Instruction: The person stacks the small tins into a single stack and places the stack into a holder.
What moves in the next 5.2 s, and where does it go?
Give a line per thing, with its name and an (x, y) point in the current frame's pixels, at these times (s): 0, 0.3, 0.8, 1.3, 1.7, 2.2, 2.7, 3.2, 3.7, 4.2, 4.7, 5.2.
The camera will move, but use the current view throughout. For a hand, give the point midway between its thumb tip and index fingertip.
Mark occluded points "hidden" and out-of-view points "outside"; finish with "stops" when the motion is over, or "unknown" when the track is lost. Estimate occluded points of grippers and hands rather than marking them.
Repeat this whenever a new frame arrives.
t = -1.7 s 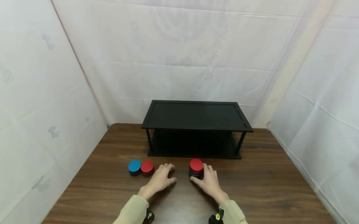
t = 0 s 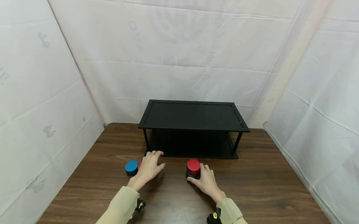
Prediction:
small tin with blue lid: (131, 167) (131, 167) (131, 167) (131, 167) (131, 167) (132, 167) (133, 167) (132, 167) (128, 167) (131, 165) (134, 161) (138, 161)
left hand: (160, 160) (149, 157) (136, 159) (132, 164) (131, 165) (130, 166) (129, 167) (129, 167) (128, 167) (129, 164) (131, 160) (136, 160)

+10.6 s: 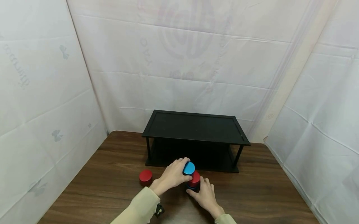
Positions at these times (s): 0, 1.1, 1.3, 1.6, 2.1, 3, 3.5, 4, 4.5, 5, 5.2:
left hand: (187, 170) (189, 172) (189, 171) (190, 170) (192, 171) (193, 172) (193, 172) (187, 173) (179, 174) (173, 176) (173, 177)

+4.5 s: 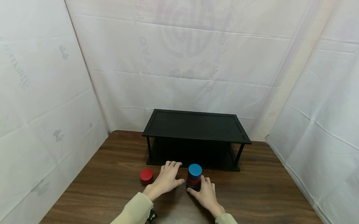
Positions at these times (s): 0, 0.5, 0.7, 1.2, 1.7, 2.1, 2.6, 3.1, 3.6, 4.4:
left hand: (179, 172) (174, 175) (174, 176) (174, 178) (174, 181) (174, 185) (175, 190) (176, 185) (174, 176) (160, 169)

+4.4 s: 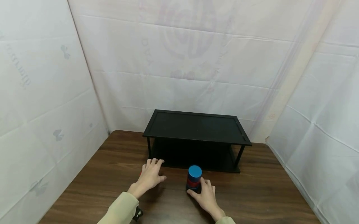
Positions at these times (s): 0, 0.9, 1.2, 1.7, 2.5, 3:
left hand: (161, 170) (150, 172) (148, 173) (144, 176) (147, 176) (149, 175)

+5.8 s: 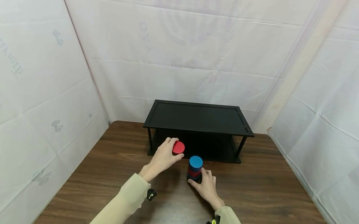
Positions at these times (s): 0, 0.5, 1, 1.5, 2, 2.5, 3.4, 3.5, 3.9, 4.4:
small tin with red lid: (178, 149) (182, 149) (186, 150) (189, 151) (193, 153) (196, 155) (197, 158) stops
left hand: (176, 148) (180, 148) (184, 149) (188, 151) (192, 152) (194, 155) (196, 157) stops

